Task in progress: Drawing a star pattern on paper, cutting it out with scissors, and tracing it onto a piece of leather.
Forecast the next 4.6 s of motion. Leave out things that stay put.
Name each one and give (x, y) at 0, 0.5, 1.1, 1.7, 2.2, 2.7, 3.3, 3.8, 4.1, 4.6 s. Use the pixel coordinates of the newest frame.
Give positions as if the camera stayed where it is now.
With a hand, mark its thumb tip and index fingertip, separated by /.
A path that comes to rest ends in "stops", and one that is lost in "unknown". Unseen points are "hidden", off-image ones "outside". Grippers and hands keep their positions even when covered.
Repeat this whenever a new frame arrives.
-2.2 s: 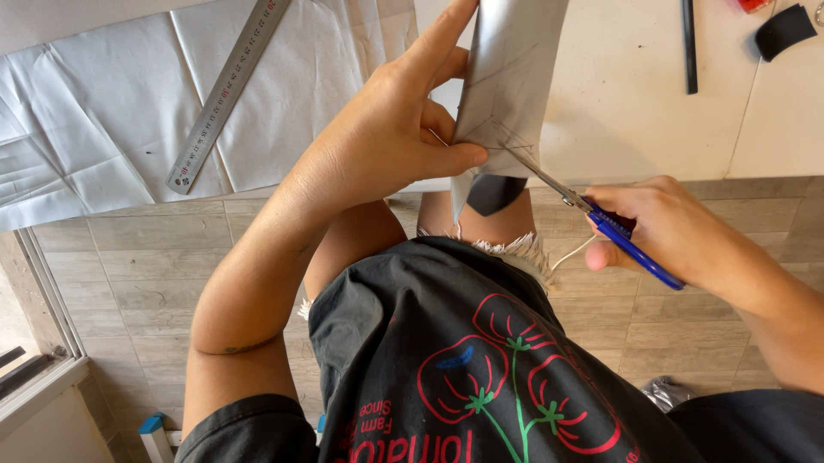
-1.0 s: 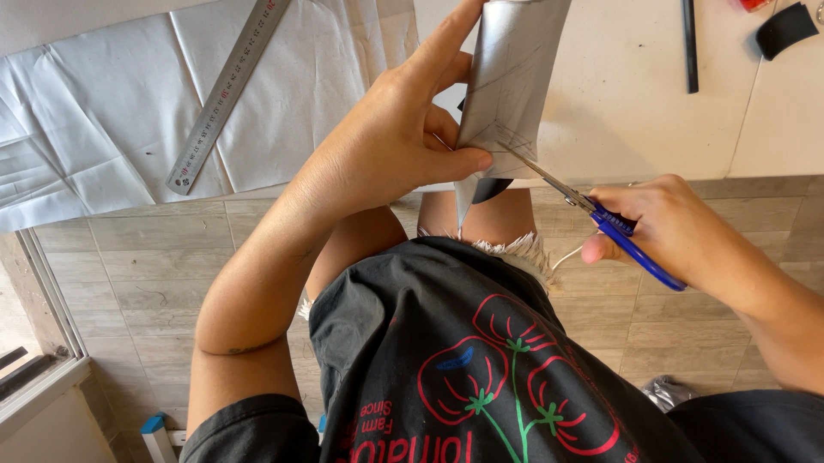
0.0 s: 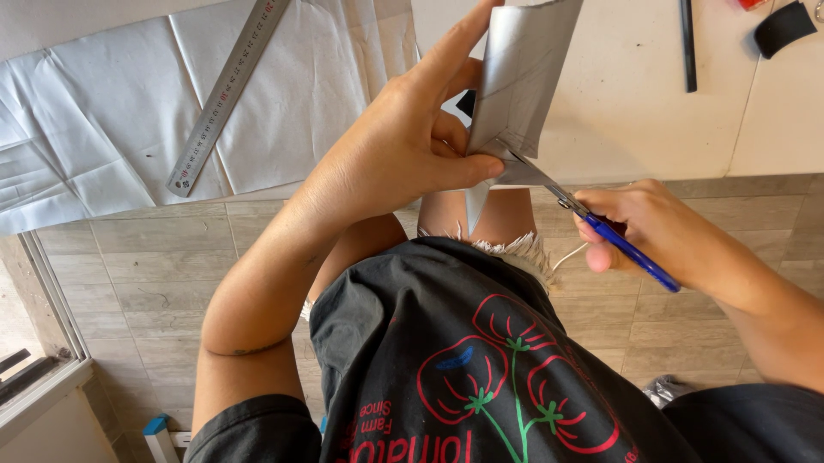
blue-handled scissors: (590, 219) (599, 216) (599, 206) (557, 221) (733, 175) (719, 144) (743, 147) (630, 215) (559, 245) (556, 252)
silver and black star cutout: (512, 113) (516, 110) (520, 103) (528, 100) (498, 113) (508, 124) (511, 123) (490, 95) (524, 117) (514, 132)
left hand: (490, 170)/(492, 2) (519, 160)/(516, 23) (502, 98)/(472, 111) (504, 119)/(487, 134) (478, 139)/(462, 154) (493, 159)/(492, 160) (494, 150)/(488, 141) (460, 104)/(453, 100) (489, 129)/(476, 116) (484, 138)/(470, 127)
right hand: (589, 241)/(605, 240) (580, 246)/(617, 235) (603, 243)/(610, 236) (588, 257)/(544, 252) (601, 209)/(645, 184) (580, 149)/(647, 149) (591, 144)/(659, 151) (668, 256)/(596, 247) (572, 269)/(548, 275) (534, 264)/(542, 275)

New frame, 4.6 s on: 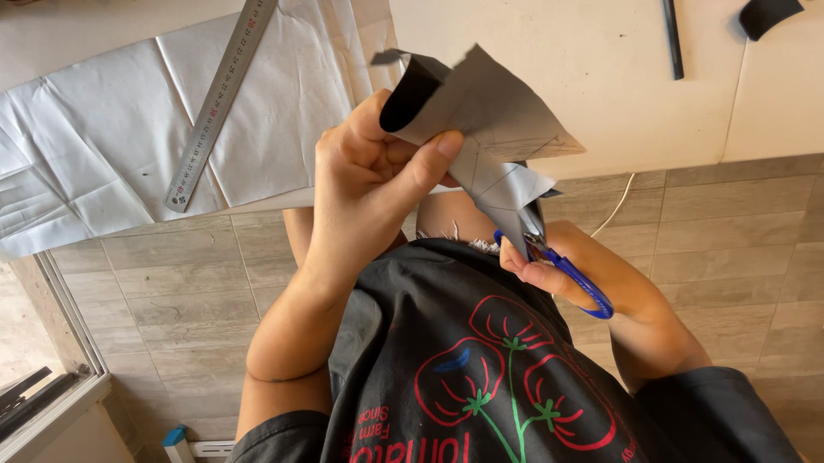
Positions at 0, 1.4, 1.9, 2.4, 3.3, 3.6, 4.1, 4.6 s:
blue-handled scissors: (541, 250) (521, 236) (522, 233) (521, 232) (525, 206) (524, 202) (540, 164) (536, 151)
silver and black star cutout: (483, 135) (496, 137) (493, 134) (490, 133) (486, 119) (488, 116) (488, 110) (476, 99)
left hand: (453, 143)/(440, 132) (472, 152)/(446, 172) (470, 148)/(449, 165) (471, 143)/(462, 144) (476, 137)/(469, 141) (477, 134)/(472, 138) (482, 129)/(465, 138) (469, 117)/(463, 121)
right hand: (519, 263)/(530, 273) (487, 228)/(494, 253) (492, 227)/(498, 257) (493, 225)/(508, 258) (495, 212)/(505, 228) (489, 195)/(493, 212) (523, 191)/(524, 207) (510, 175)/(506, 149)

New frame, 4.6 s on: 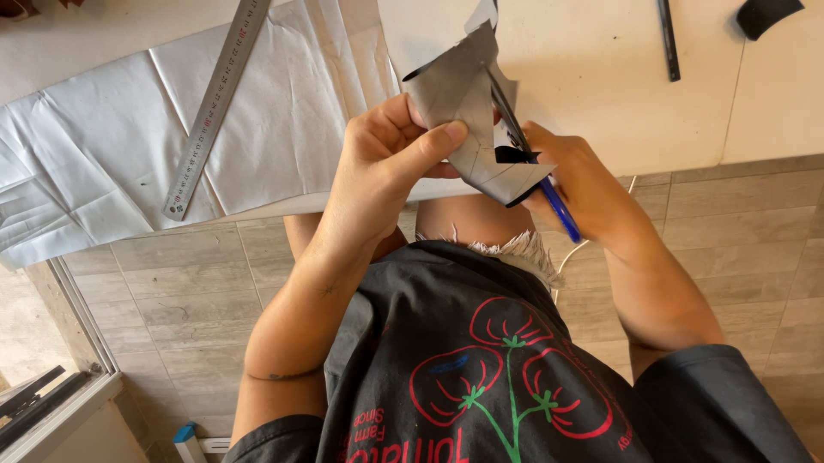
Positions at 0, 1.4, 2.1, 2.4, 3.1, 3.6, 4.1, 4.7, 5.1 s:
blue-handled scissors: (530, 157) (572, 27) (621, 126) (540, 109) (569, 61) (567, 52) (588, 38) (607, 38) (615, 55)
silver and black star cutout: (466, 109) (464, 124) (448, 178) (454, 181) (461, 124) (462, 104) (459, 88) (448, 75) (430, 62)
left hand: (459, 128)/(454, 131) (447, 143)/(443, 145) (424, 158)/(433, 157) (435, 152)/(445, 149) (453, 104)/(418, 130) (456, 85)/(427, 100) (444, 65)/(429, 67) (466, 108)/(441, 80) (458, 90)/(435, 68)
right hand: (505, 181)/(502, 155) (487, 83)/(539, 67) (516, 168)/(572, 145) (460, 168)/(511, 145) (473, 132)/(529, 103) (480, 134)/(531, 98) (495, 115)/(543, 85) (506, 108)/(557, 80) (550, 106)/(584, 75)

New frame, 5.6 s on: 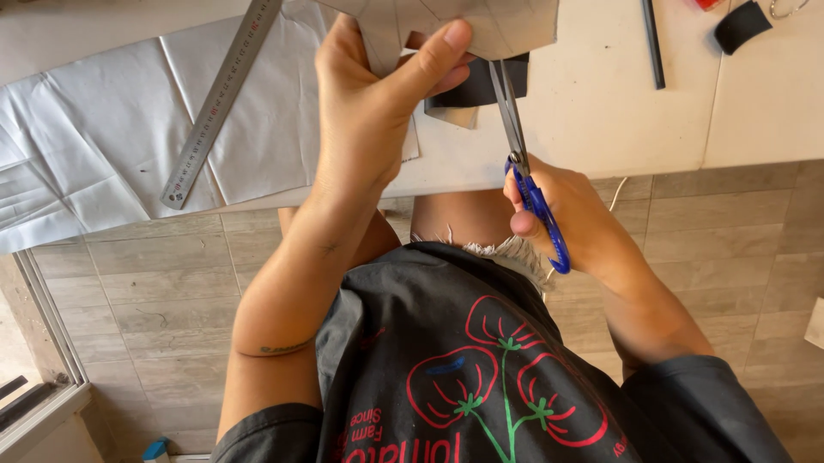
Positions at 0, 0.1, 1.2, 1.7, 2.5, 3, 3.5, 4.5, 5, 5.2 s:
blue-handled scissors: (524, 180) (523, 176) (527, 137) (532, 136) (538, 131) (539, 127) (542, 130) (545, 122) (541, 135) (539, 131)
silver and black star cutout: (425, 13) (423, 14) (416, 21) (421, 22) (441, 32) (445, 30) (446, 33) (443, 32) (439, 33) (437, 33)
left hand: (461, 34)/(430, 23) (459, 35)/(428, 28) (458, 31)/(430, 46) (468, 33)/(443, 51) (488, 55)/(435, 80) (495, 52)/(440, 85) (497, 56)/(446, 99) (493, 60)/(460, 88) (491, 55)/(466, 68) (486, 54)/(465, 64)
right hand: (526, 221)/(519, 204) (524, 218)/(520, 197) (522, 176)/(535, 170) (519, 174)/(545, 173) (530, 179)/(546, 164) (527, 173)/(552, 157) (523, 171)/(563, 167) (549, 165)/(549, 159) (533, 177)/(550, 162) (518, 178)/(561, 160)

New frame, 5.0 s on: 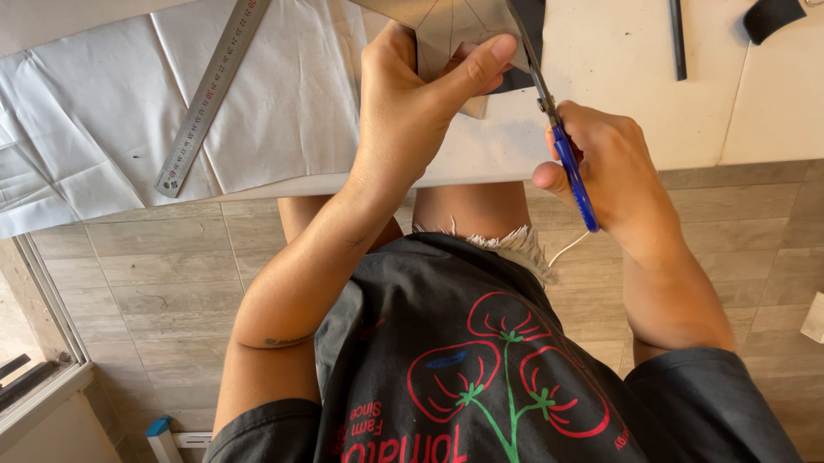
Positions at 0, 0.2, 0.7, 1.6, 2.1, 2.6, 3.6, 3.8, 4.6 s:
blue-handled scissors: (556, 129) (553, 125) (553, 121) (630, 11) stops
silver and black star cutout: (453, 17) (450, 17) (453, 17) (473, 127) (490, 120) (493, 114) (487, 134) (487, 134) (465, 126)
left hand: (508, 43)/(480, 56) (503, 41)/(479, 52) (509, 39)/(482, 48) (478, 180)/(473, 154) (443, 165)/(452, 95) (461, 179)/(460, 149) (446, 209)/(445, 149) (469, 186)/(473, 144) (284, 150)/(250, 120)
right hand: (546, 175)/(563, 156) (530, 174)/(575, 154) (525, 164)/(574, 161) (488, 129)/(472, 98) (495, 104)/(525, 74) (559, 96)/(519, 100) (567, 103)/(535, 111) (534, 70)/(483, 79) (465, 181)/(474, 143)

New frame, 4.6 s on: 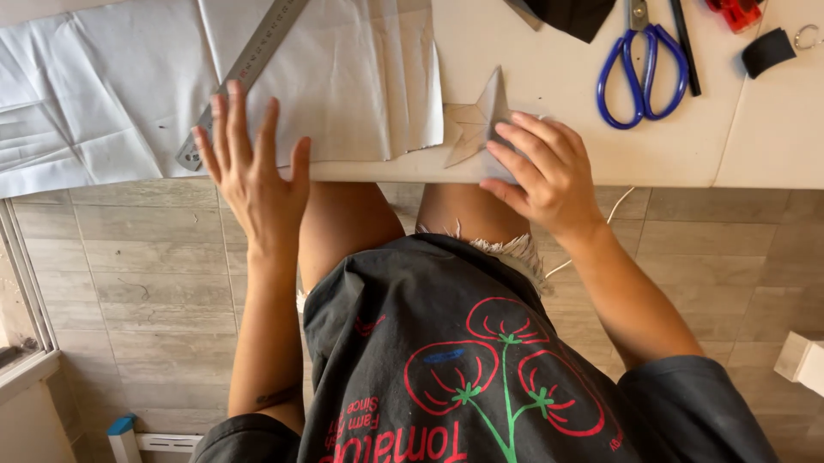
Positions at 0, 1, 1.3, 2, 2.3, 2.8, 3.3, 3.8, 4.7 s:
silver and black star cutout: (487, 123) (485, 195) (463, 27) outside stops
brown leather piece: hidden hidden outside outside (299, 28) (342, 41) (270, 43) (241, 53) (361, 28)
left hand: (309, 133)/(280, 102) (272, 122)/(231, 83) outside (357, 54)/(377, 24) (349, 131)/(342, 95) (338, 146)/(293, 64) (282, 103)/(276, 90) (149, 39)/(140, 19) (372, 184)/(369, 150)
right hand: (479, 178)/(491, 143) (510, 185)/(488, 179) (476, 32)/(498, 8) outside (406, 36)/outside outside (299, 169)/(275, 143) (349, 138)/(343, 125) (524, 16)/(524, 13)

